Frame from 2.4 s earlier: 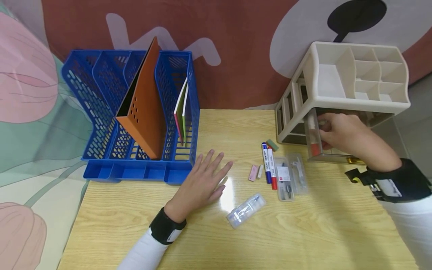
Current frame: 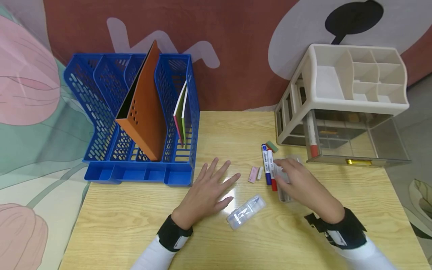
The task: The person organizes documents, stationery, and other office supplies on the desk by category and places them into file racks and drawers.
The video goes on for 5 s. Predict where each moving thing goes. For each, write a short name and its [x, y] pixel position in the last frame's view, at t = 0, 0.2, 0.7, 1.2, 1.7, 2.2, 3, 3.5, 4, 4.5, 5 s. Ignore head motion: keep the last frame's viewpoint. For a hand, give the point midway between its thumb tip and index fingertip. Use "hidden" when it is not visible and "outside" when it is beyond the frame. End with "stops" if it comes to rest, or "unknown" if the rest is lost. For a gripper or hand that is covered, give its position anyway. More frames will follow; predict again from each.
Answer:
white marker with blue cap: [266, 164] [266, 164] [266, 164] [264, 163] [263, 161] [260, 160] [256, 156] [261, 159] [275, 165] [308, 165] [333, 153]
left hand: [238, 187] [238, 187] [237, 187] [237, 186] [236, 184] [235, 184] [235, 183] [236, 182] [236, 181] [229, 179] [227, 179]
right hand: [277, 169] [274, 164] [271, 162] [267, 158] [264, 156] [261, 155] [256, 153] [261, 155] [276, 161] [310, 159] [334, 145]

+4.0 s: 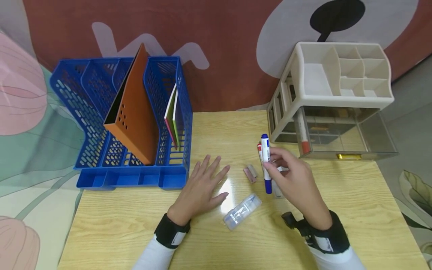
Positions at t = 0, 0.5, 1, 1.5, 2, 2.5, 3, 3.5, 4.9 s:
white marker with blue cap: [267, 164] [298, 162] [322, 150] [331, 143] [333, 132] [327, 129] [317, 129] [316, 130] [322, 129]
right hand: [268, 159] [301, 156] [324, 141] [330, 131] [329, 123] [324, 119] [318, 123] [318, 124] [282, 162]

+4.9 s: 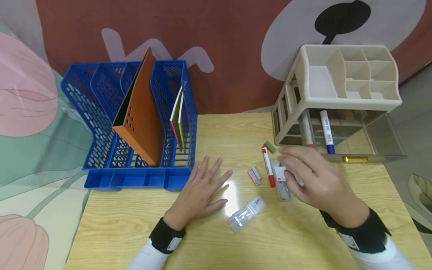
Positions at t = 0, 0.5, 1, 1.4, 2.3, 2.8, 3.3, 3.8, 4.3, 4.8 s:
white marker with red cap: [269, 167] [269, 167] [269, 167] [268, 165] [259, 164] [257, 162] [266, 164] [285, 169] [335, 156] [347, 151]
right hand: [286, 164] [273, 161] [270, 156] [268, 162] [261, 162] [259, 161] [266, 163] [287, 164] [338, 148] [348, 137]

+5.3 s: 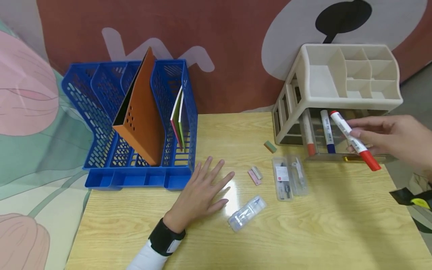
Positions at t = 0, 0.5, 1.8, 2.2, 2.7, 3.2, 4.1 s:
white marker with red cap: [355, 140] [354, 134] [336, 130] [329, 131] [328, 131] [332, 123] [332, 123]
right hand: [352, 128] [350, 123] [336, 126] [329, 126] [330, 128] [347, 133] [356, 174]

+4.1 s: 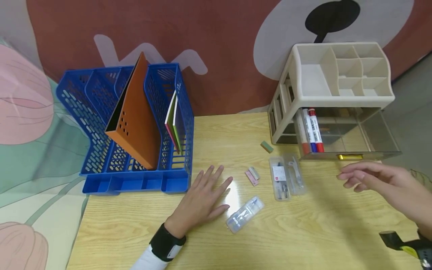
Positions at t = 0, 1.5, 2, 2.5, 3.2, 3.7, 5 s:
clear drawer with gold handle: [346, 134] hidden hidden [336, 114] stops
clear drawer with gold handle: hidden hidden [318, 129] [318, 129] [318, 129] [320, 129] [325, 141]
left hand: [232, 193] [231, 193] [228, 192] [227, 193] [225, 192] [225, 189] [224, 187]

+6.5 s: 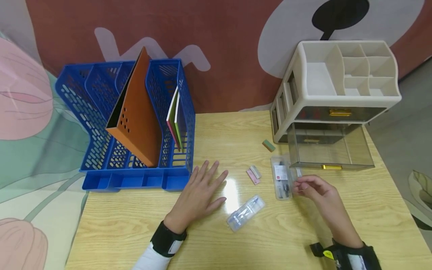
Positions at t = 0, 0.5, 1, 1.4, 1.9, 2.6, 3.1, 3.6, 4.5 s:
small white eraser: [255, 172] [255, 172] [255, 172] [254, 171] [251, 172] [266, 169] [293, 154] [307, 142] [302, 141]
left hand: [228, 186] [229, 187] [235, 191] [235, 191] [233, 188] [232, 185] unknown
right hand: [301, 182] [267, 179] [257, 166] [252, 168] [249, 172] [265, 169] [295, 154] [307, 142] [302, 140]

